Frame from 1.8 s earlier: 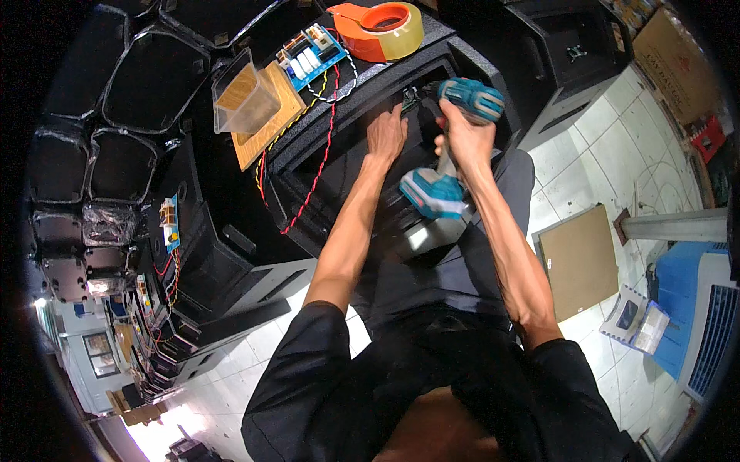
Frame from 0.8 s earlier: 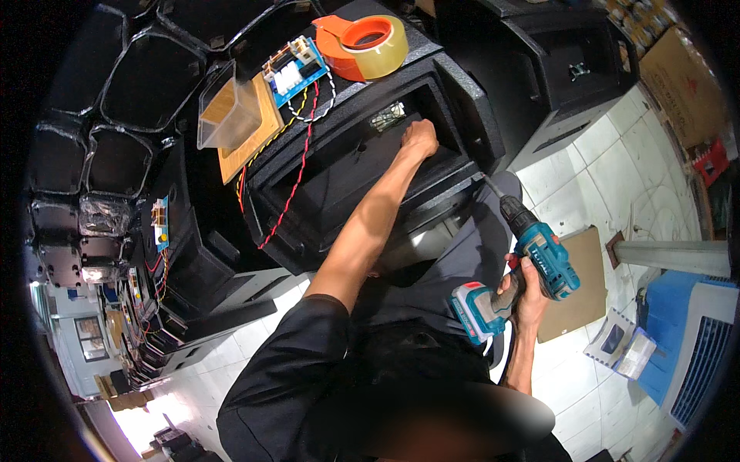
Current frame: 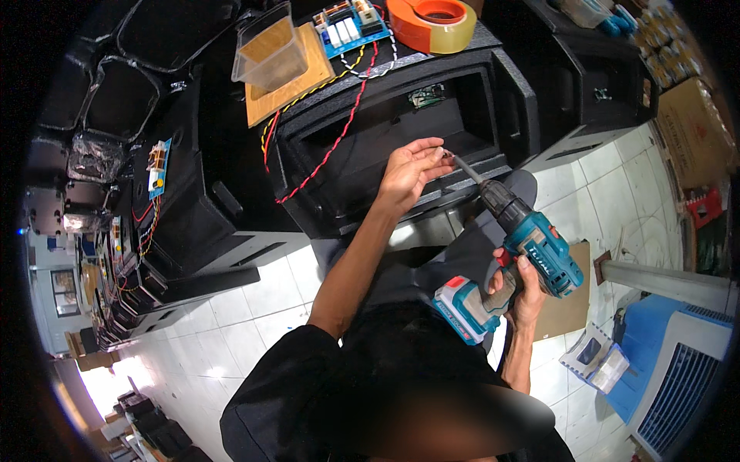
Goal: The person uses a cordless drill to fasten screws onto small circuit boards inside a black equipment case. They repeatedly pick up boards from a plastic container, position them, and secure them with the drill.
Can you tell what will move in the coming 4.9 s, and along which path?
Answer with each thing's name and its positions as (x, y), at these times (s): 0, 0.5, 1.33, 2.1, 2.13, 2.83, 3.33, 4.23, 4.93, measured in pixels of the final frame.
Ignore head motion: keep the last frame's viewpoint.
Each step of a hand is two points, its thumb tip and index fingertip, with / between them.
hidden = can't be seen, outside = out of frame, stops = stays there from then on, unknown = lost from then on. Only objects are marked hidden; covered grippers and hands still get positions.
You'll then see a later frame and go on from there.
teal cordless drill: (535, 248) (527, 250) (464, 178) (460, 160) (461, 159) (461, 149) stops
small metal screw: (446, 151) (432, 159) (418, 111) (418, 110) (419, 108) hidden hidden hidden hidden
left hand: (440, 149)/(443, 143) (425, 152)/(427, 147) (413, 109)/(421, 110) (415, 112)/(425, 110) (415, 112)/(425, 110) (405, 106)/(401, 101) (405, 107)/(402, 99) (397, 121)/(389, 118) (396, 170)/(394, 168)
right hand: (523, 258)/(516, 240) (510, 258)/(502, 244) (446, 168)/(442, 167) (441, 152)/(436, 155) (441, 152)/(435, 154) (441, 141)/(436, 146) (437, 139)/(436, 144) stops

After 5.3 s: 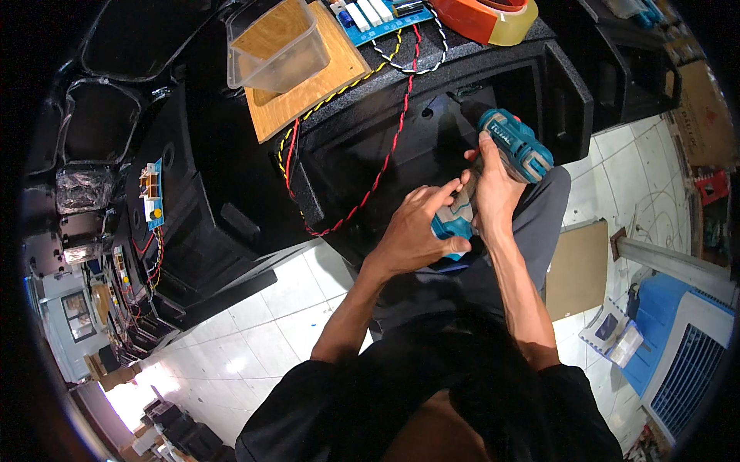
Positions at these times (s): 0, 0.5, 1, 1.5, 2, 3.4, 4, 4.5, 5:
teal cordless drill: (510, 144) (507, 140) (504, 137) (505, 126) (495, 145) (490, 152) (486, 153) (484, 150) (529, 205)
left hand: (468, 245)/(456, 181) (462, 245)/(455, 176) (468, 243)/(454, 178) (501, 236)/(473, 178) (484, 208)/(475, 185) (464, 131)/(485, 136) (461, 133)/(483, 139) (458, 133)/(480, 135) (451, 117)/(446, 121)
right hand: (485, 136)/(482, 143) (480, 133)/(479, 139) (478, 131)/(479, 134) (480, 133)/(486, 130) (494, 166)/(494, 139) (497, 168)/(494, 131) (495, 168)/(491, 130) (496, 164)/(492, 130) (535, 219)/(535, 176)

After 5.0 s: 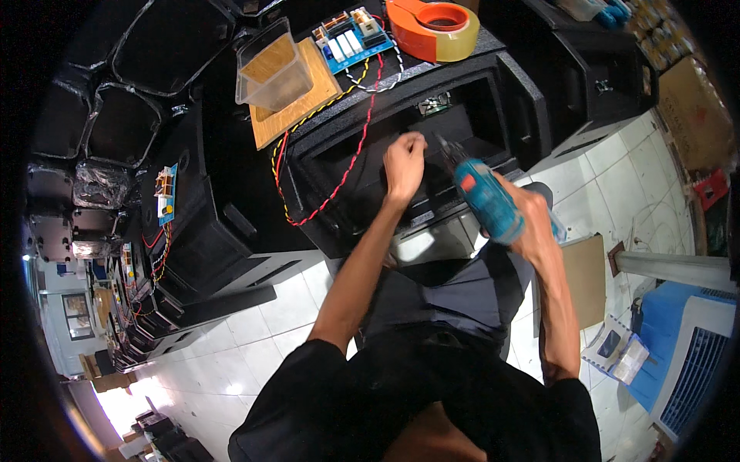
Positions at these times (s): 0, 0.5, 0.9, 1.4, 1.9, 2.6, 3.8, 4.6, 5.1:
teal cordless drill: (487, 200) (542, 282) (555, 287) (572, 328) (552, 367) (527, 441) (509, 461) outside outside
left hand: (420, 132)/(419, 138) (417, 113)/(404, 119) (414, 117)/(394, 108) (438, 196)/(420, 159) (422, 194)/(421, 155) (425, 180)/(426, 143) (428, 160)/(418, 119) (431, 150)/(426, 118) (445, 175)/(444, 148)
right hand: (495, 213)/(490, 172) (523, 289)/(529, 286) (540, 298)/(544, 292) (559, 328)/(559, 324) (539, 365)/(538, 365) (520, 435)/(520, 431) (509, 453)/(506, 451) (503, 458)/(495, 458) (509, 459)/(514, 459)

